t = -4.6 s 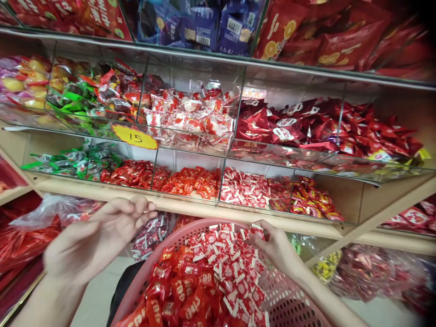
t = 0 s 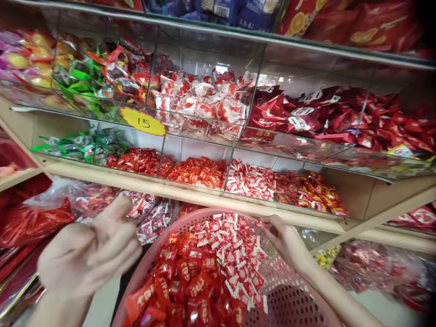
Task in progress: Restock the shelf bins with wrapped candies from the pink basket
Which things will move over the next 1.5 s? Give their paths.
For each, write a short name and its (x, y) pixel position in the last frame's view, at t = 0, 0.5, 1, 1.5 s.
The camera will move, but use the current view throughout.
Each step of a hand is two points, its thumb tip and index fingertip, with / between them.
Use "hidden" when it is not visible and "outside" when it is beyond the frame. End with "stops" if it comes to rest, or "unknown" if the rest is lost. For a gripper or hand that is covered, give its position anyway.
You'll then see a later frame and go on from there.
pink plastic basket of wrapped candies: (221, 277) (223, 269) (218, 261) (225, 252)
right hand: (264, 227)/(259, 222) (258, 223)/(251, 220) (254, 223)/(247, 225) (245, 177)/(252, 168)

